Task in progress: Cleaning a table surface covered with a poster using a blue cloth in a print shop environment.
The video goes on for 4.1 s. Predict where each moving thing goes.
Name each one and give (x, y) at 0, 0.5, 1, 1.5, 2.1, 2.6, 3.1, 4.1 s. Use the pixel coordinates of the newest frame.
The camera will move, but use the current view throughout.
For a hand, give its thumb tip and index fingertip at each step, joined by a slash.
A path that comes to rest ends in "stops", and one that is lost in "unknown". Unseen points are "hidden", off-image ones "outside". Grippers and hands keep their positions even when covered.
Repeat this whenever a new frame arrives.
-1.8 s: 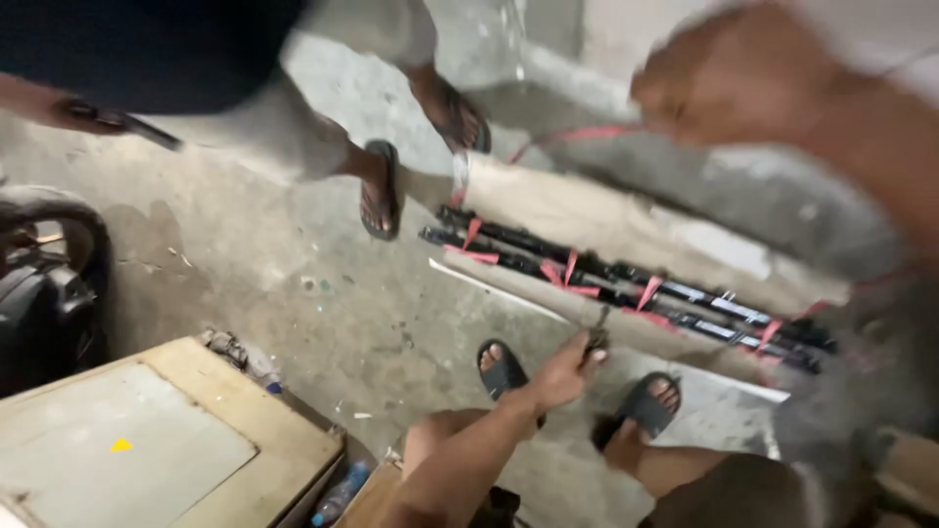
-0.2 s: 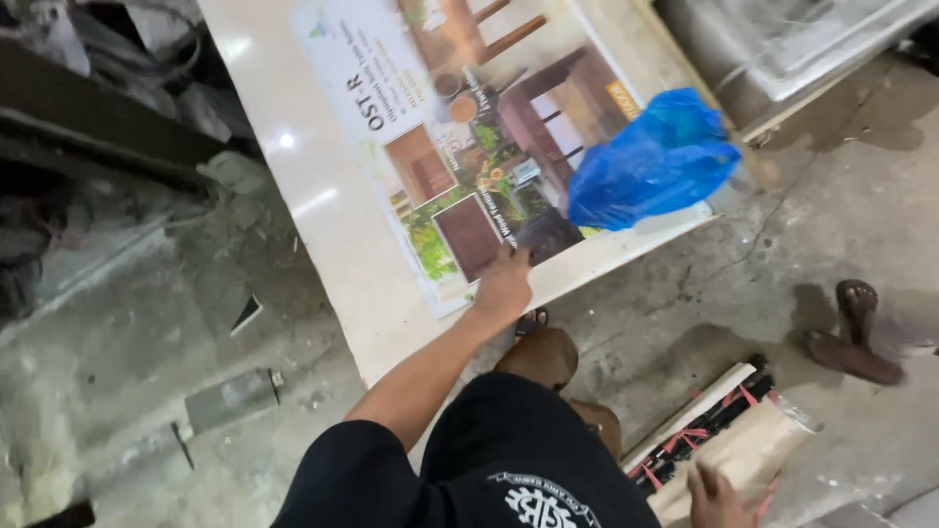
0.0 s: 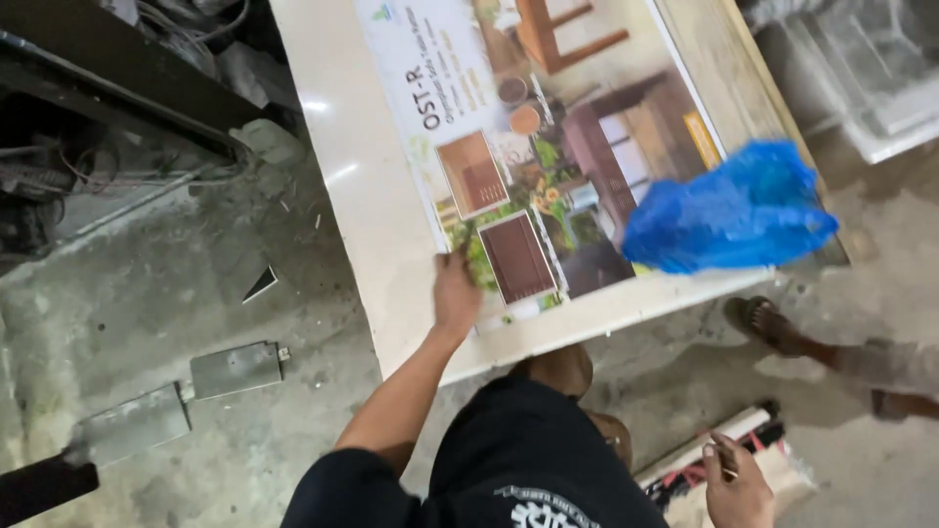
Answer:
blue plastic bag: (731, 214) (731, 214) (731, 214) (731, 214) (729, 227) (725, 221) (785, 219) (757, 192)
bunch of dark drill bits: (461, 249) (424, 244) (443, 293) (455, 268) stops
metal coil spring: (725, 458) (711, 433) (695, 404) (677, 372) (683, 416) (684, 398) (682, 394) (681, 404)
left hand: (476, 269)/(477, 258) (439, 266)/(418, 247) (509, 255)/(479, 222) (681, 180)/(686, 167) (722, 208)/(714, 196) (687, 184)/(679, 188) (715, 219)/(735, 192) (588, 228)/(616, 209)
right hand: (710, 453)/(717, 439) (700, 303)/(730, 269) (655, 286)/(677, 246) (668, 371)/(677, 348) (672, 418)/(681, 398) (674, 394)/(678, 373) (672, 392)/(677, 370) (668, 400)/(673, 377)

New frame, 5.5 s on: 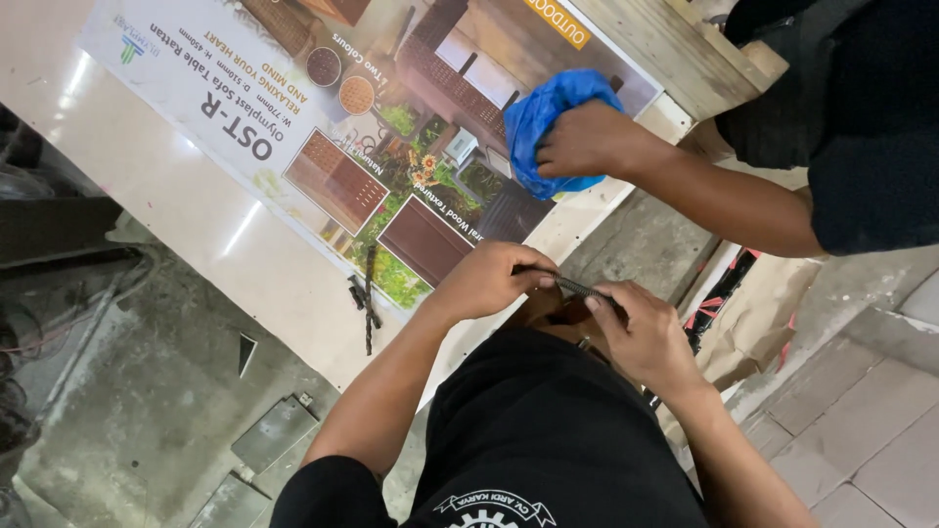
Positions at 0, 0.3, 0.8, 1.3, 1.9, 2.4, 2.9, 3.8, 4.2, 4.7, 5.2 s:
blue plastic bag: (555, 129) (555, 129) (555, 129) (555, 129) (555, 129) (552, 122) (517, 164) (525, 163) stops
bunch of dark drill bits: (365, 298) (365, 298) (365, 298) (365, 298) (365, 298) (365, 298) (365, 298) (333, 270) (331, 270) (336, 248) (386, 170)
metal coil spring: (612, 307) (616, 305) (603, 303) (589, 312) (596, 306) (604, 315) (609, 313) (631, 315) (624, 321) (624, 327) (636, 324)
metal coil spring: (566, 283) (575, 276) (561, 286) (557, 290) (584, 303) (593, 311) (597, 311) (619, 315) (615, 320) (614, 326) (626, 323)
left hand: (552, 281)/(557, 276) (561, 279)/(563, 271) (555, 293)/(562, 282) (562, 300)/(565, 289) (493, 157)/(493, 152) (512, 138)/(515, 124) (465, 198)/(469, 192) (338, 294)/(330, 282) (338, 292)/(326, 285) (345, 269)/(335, 254) (387, 193)/(372, 167)
right hand: (588, 298)/(589, 289) (593, 288)/(595, 280) (595, 309)/(592, 302) (571, 308)/(568, 295) (587, 312)/(585, 295) (598, 322)/(597, 302) (602, 320)/(615, 301) (622, 324)/(621, 300) (622, 334)/(623, 308) (620, 336)/(619, 312) (627, 336)/(626, 312)

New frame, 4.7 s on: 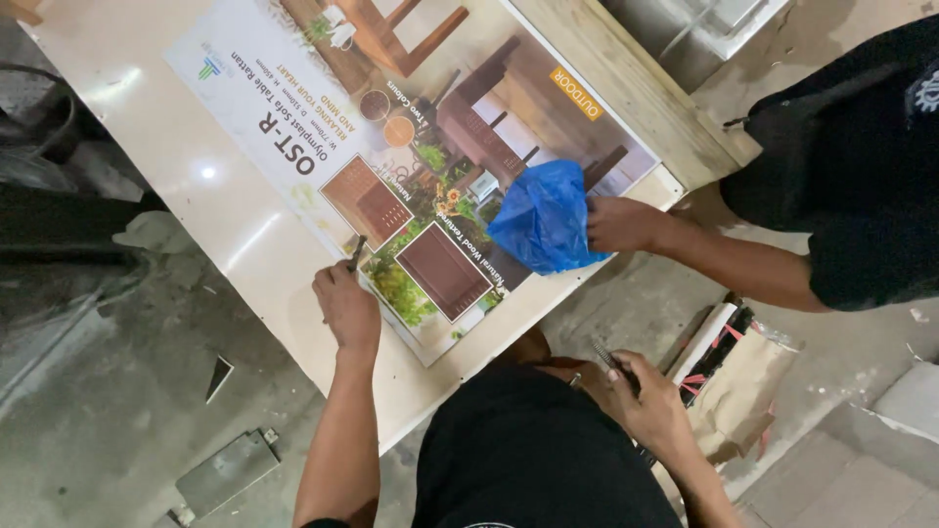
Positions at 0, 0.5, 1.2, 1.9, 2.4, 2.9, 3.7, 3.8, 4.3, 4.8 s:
blue plastic bag: (546, 217) (546, 217) (546, 217) (546, 217) (546, 217) (573, 251) (525, 237) (528, 235) (561, 267) (552, 277)
bunch of dark drill bits: (354, 258) (411, 197) (416, 203) (427, 257) stops
metal coil spring: (619, 368) (631, 367) (629, 341) (627, 290) (630, 235) (595, 245) (613, 233) (615, 232) (625, 224) (599, 314)
metal coil spring: (613, 364) (625, 363) (623, 336) (622, 284) (626, 230) hidden hidden hidden hidden (594, 312)
left hand: (361, 278)/(355, 263) (413, 216)/(405, 190) (448, 220)/(442, 195) (473, 251)/(472, 239) unknown
right hand: (615, 376)/(616, 354) (622, 376)/(622, 355) (622, 351)/(626, 330) (624, 303)/(629, 278) (627, 255)/(630, 231) (592, 268)/(592, 243) (570, 218)/(563, 206) (574, 209)/(570, 204) (631, 241)/(631, 237) (608, 323)/(568, 278)

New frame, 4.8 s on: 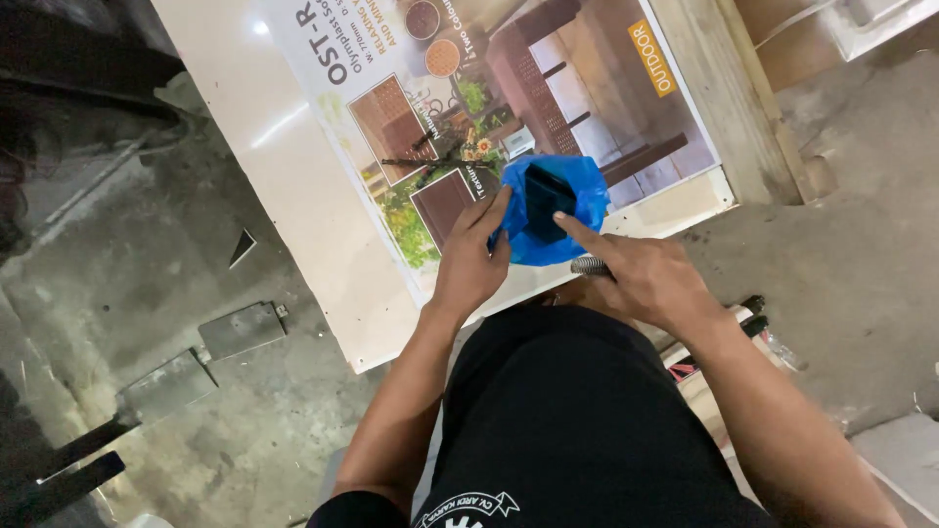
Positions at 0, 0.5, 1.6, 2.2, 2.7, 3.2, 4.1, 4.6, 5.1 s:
blue plastic bag: (552, 210) (548, 217) (559, 216) (546, 216) (544, 215) (534, 212) (551, 229) (552, 239) (546, 225)
metal coil spring: (588, 264) (602, 275) (596, 272) (591, 275) (585, 277) (584, 252) (602, 259) (605, 264) (616, 258)
left hand: (504, 241)/(510, 187) (504, 243)/(501, 187) (541, 226)/(544, 217) (521, 226)/(506, 215) (523, 239)/(512, 226) (517, 225)/(518, 204) (533, 203)/(537, 202) (522, 216)/(529, 214) (532, 249)/(535, 228)
right hand: (599, 280)/(570, 221) (595, 299)/(593, 264) (594, 290)/(593, 260) (589, 293)/(589, 249) (584, 290)/(591, 236) (585, 270)/(581, 207) (605, 278)/(596, 243) (601, 280)/(597, 247) (595, 277)/(603, 231)

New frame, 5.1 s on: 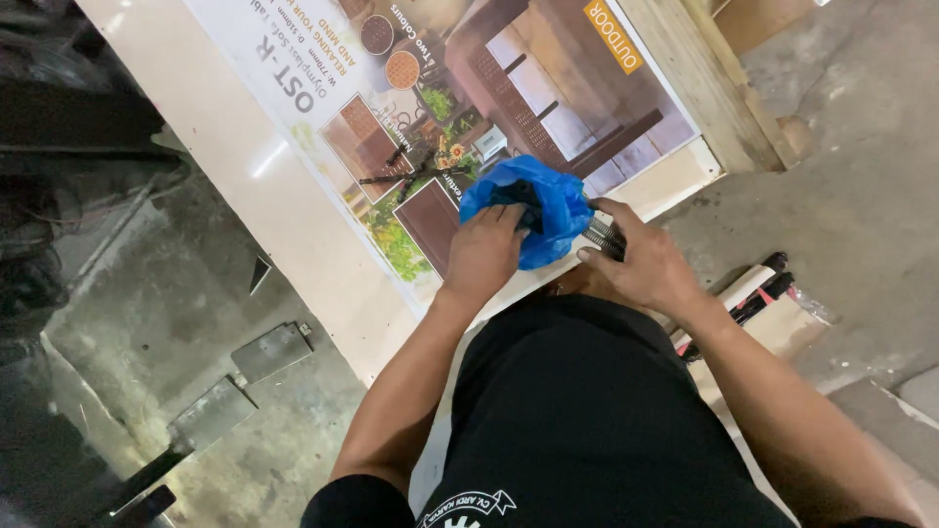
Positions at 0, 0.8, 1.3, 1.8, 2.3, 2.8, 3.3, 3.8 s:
metal coil spring: (603, 242) (589, 254) (579, 268) (577, 273) (571, 275) (572, 275) (565, 288) (575, 293)
metal coil spring: (607, 233) (578, 258) (567, 267) (566, 274) (560, 276) (563, 278) (556, 289) (567, 293)
left hand: (522, 235)/(522, 214) (586, 334)/(557, 185) (589, 331)/(574, 202) (594, 323)/(576, 216) (594, 319)/(567, 214) (602, 319)/(586, 230) (587, 328)/(566, 233) (594, 332)/(588, 246)
right hand: (588, 256)/(591, 208) (583, 267)/(576, 218) (568, 284)/(564, 235) (573, 266)/(553, 246) (573, 264)/(546, 245) (575, 261)/(552, 254) (564, 277)/(545, 264) (562, 282)/(543, 275)

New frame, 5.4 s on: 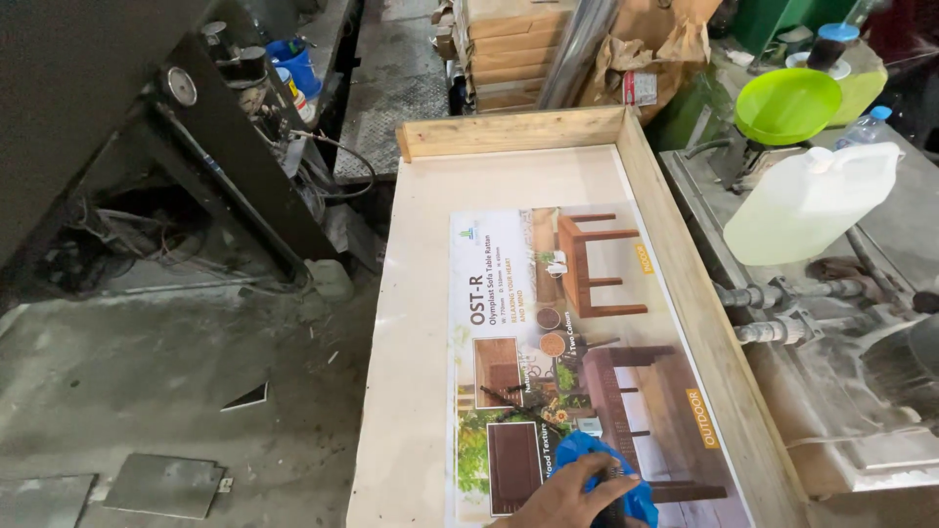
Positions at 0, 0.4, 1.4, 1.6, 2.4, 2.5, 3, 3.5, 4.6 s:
blue plastic bag: (602, 469) (602, 469) (602, 469) (602, 469) (632, 484) (631, 484) (628, 496) stops
metal coil spring: (612, 496) (619, 514) outside (709, 517) outside outside outside hidden hidden
metal coil spring: (605, 497) (610, 516) outside (699, 513) outside outside outside hidden hidden
left hand: (616, 503)/(640, 483) outside/(637, 489) (458, 444)/(444, 413) (479, 459)/(475, 430) (605, 512)/(595, 488) (605, 515)/(593, 488) (524, 446)/(522, 426) (391, 395)/(381, 411) (400, 391)/(396, 408)

